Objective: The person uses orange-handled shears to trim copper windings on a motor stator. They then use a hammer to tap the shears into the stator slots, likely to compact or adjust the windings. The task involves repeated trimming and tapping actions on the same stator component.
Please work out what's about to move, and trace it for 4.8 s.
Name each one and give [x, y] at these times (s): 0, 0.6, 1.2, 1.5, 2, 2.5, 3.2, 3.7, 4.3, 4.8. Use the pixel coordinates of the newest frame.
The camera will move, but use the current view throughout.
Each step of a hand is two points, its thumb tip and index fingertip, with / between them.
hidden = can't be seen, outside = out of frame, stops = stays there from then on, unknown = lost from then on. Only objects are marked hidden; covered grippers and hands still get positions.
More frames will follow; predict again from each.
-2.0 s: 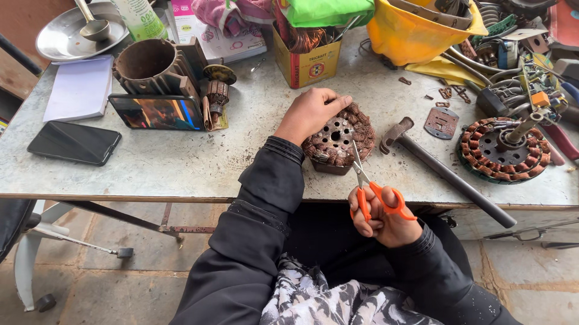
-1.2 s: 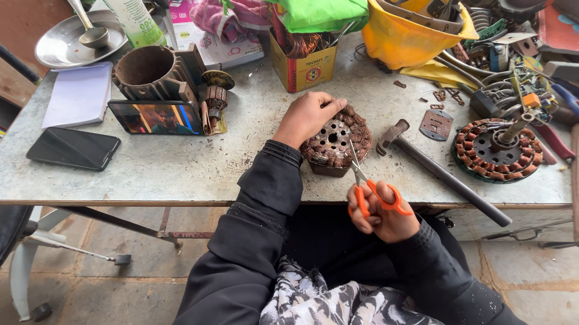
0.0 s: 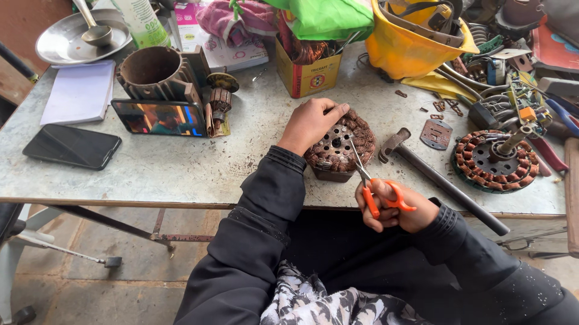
orange-handled scissors: [369, 182] [367, 191] [357, 192] [372, 206] [414, 223] [413, 197] [403, 201] [371, 218] [375, 240] [406, 183]
left hand: [349, 108]/[338, 116] [349, 111]/[337, 118] [336, 116]/[326, 119] [343, 112]/[332, 117] [368, 116]/[354, 122] [372, 113]/[359, 119] [356, 119]/[347, 121] [352, 123]/[343, 128] [344, 110]/[346, 104] [354, 137]/[359, 122]
right hand: [378, 180]/[366, 207] [364, 205]/[366, 210] [354, 199]/[358, 214] [364, 224]/[370, 229] [399, 245]/[410, 230] [403, 218]/[425, 205] [414, 216]/[421, 208] [352, 237]/[374, 233] [357, 260]/[370, 251] [377, 200]/[408, 183]

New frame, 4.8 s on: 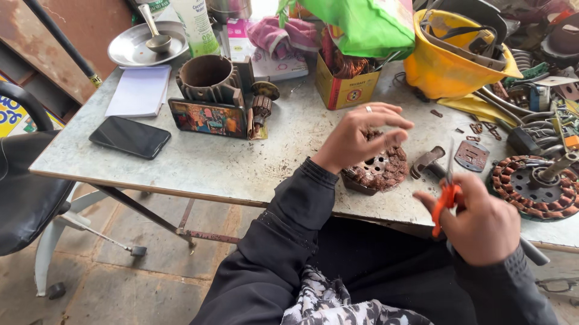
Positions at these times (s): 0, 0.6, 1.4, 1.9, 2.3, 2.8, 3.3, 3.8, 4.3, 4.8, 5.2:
orange-handled scissors: [449, 187] [388, 121] [360, 104] [367, 172] [393, 180] [433, 220] [430, 225] [429, 222] [426, 227] [417, 226] [420, 225]
left hand: [402, 140]/[407, 127] [388, 124]/[388, 118] [362, 113]/[366, 99] [360, 173]/[375, 167] [370, 132]/[390, 131] [390, 116]/[389, 114] [404, 133]/[403, 130] [401, 134]/[401, 131] [393, 138]/[393, 133] [382, 143]/[385, 137] [388, 141]/[390, 135]
right hand: [419, 201]/[450, 187] [386, 145]/[404, 125] [385, 147]/[399, 110] [378, 192]/[363, 169] [406, 195]/[375, 193] [463, 229]/[418, 236] [422, 249]/[436, 220] [426, 248]/[434, 218] [422, 250]/[437, 215] [424, 255]/[424, 222] [422, 253]/[426, 214]

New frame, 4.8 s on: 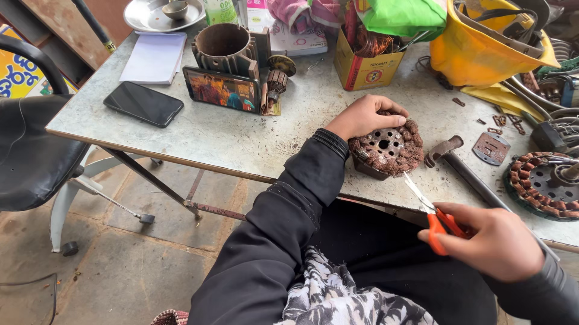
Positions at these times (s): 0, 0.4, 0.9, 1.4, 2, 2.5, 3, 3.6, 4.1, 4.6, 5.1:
orange-handled scissors: [431, 210] [436, 208] [456, 201] [429, 208] [415, 214] [426, 210] [435, 197] [434, 195] [420, 200] [415, 202] [413, 200]
left hand: [402, 122]/[406, 117] [409, 121]/[411, 116] [417, 119]/[419, 114] [406, 120]/[409, 115] [407, 122]/[410, 118] [401, 124]/[404, 118] [411, 121]/[412, 116] [420, 119]/[422, 115] [408, 121]/[410, 114] [404, 123]/[407, 118] [400, 125]/[403, 118]
right hand: [435, 239]/[439, 207] [434, 236]/[442, 198] [457, 226]/[457, 192] [419, 233]/[432, 202] [415, 232]/[403, 210] [423, 238]/[434, 208] [430, 222]/[440, 190] [450, 200]/[419, 207] [416, 217]/[413, 209] [419, 215]/[417, 215] [451, 212]/[436, 211]

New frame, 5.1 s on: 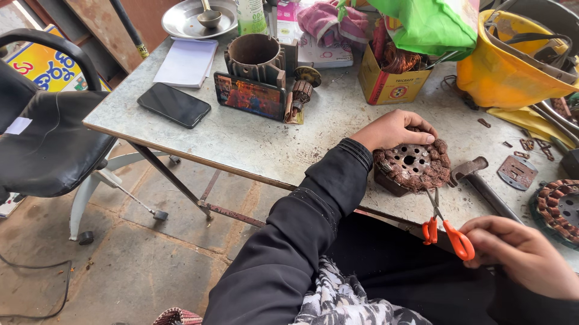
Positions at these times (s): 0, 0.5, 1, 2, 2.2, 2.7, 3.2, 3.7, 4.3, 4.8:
right hand: [481, 232]/[463, 230] [434, 226]/[439, 222] [436, 225]/[436, 218] [456, 236]/[453, 217] [463, 232]/[459, 217] [466, 232]/[455, 217] [476, 227]/[467, 217] [469, 227]/[459, 217] [468, 237]/[457, 223] [449, 247]/[428, 223]

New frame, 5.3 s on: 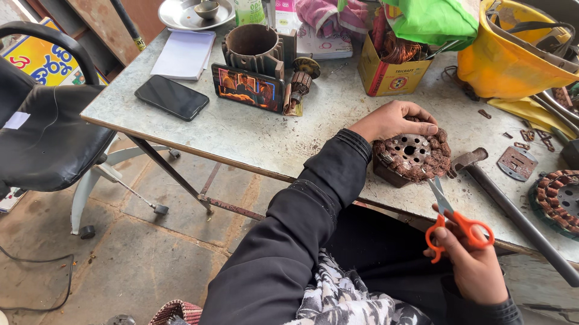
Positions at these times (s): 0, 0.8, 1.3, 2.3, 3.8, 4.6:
orange-handled scissors: [446, 209] [557, 280] [562, 307] outside [482, 254] [482, 268]
left hand: [433, 131]/[432, 126] [435, 94]/[436, 87] [480, 265]/[480, 255] outside [475, 297]/[477, 275] [482, 302]/[465, 269]
right hand: [442, 234]/[439, 213] [575, 311]/[549, 274] outside/[544, 302] outside [513, 267]/[504, 248] [455, 315]/[487, 273]

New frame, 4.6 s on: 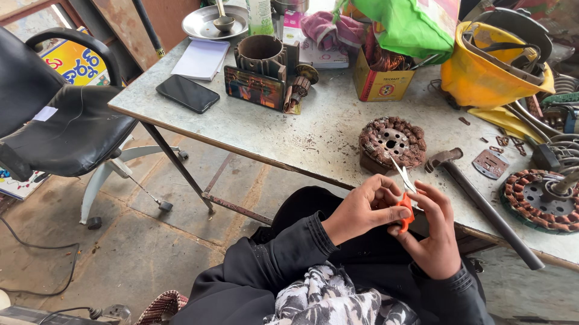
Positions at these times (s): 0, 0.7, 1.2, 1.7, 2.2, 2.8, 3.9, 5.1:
orange-handled scissors: [407, 191] [407, 190] [403, 178] [399, 153] [403, 151] [400, 151] [389, 158] [387, 151]
left hand: [403, 212]/[398, 196] [389, 124]/[385, 117] [406, 127]/[404, 118] [397, 116]/[407, 111] [399, 115]/[410, 109] [398, 117]/[407, 110] [387, 118]/[397, 112] [391, 117]/[400, 112]
right hand: [389, 230]/[409, 193] [396, 218]/[405, 194] [392, 197]/[395, 184] [391, 164]/[394, 153] [400, 158]/[402, 155] [428, 158]/[408, 163] [400, 168]/[401, 172] [402, 158]/[395, 172]

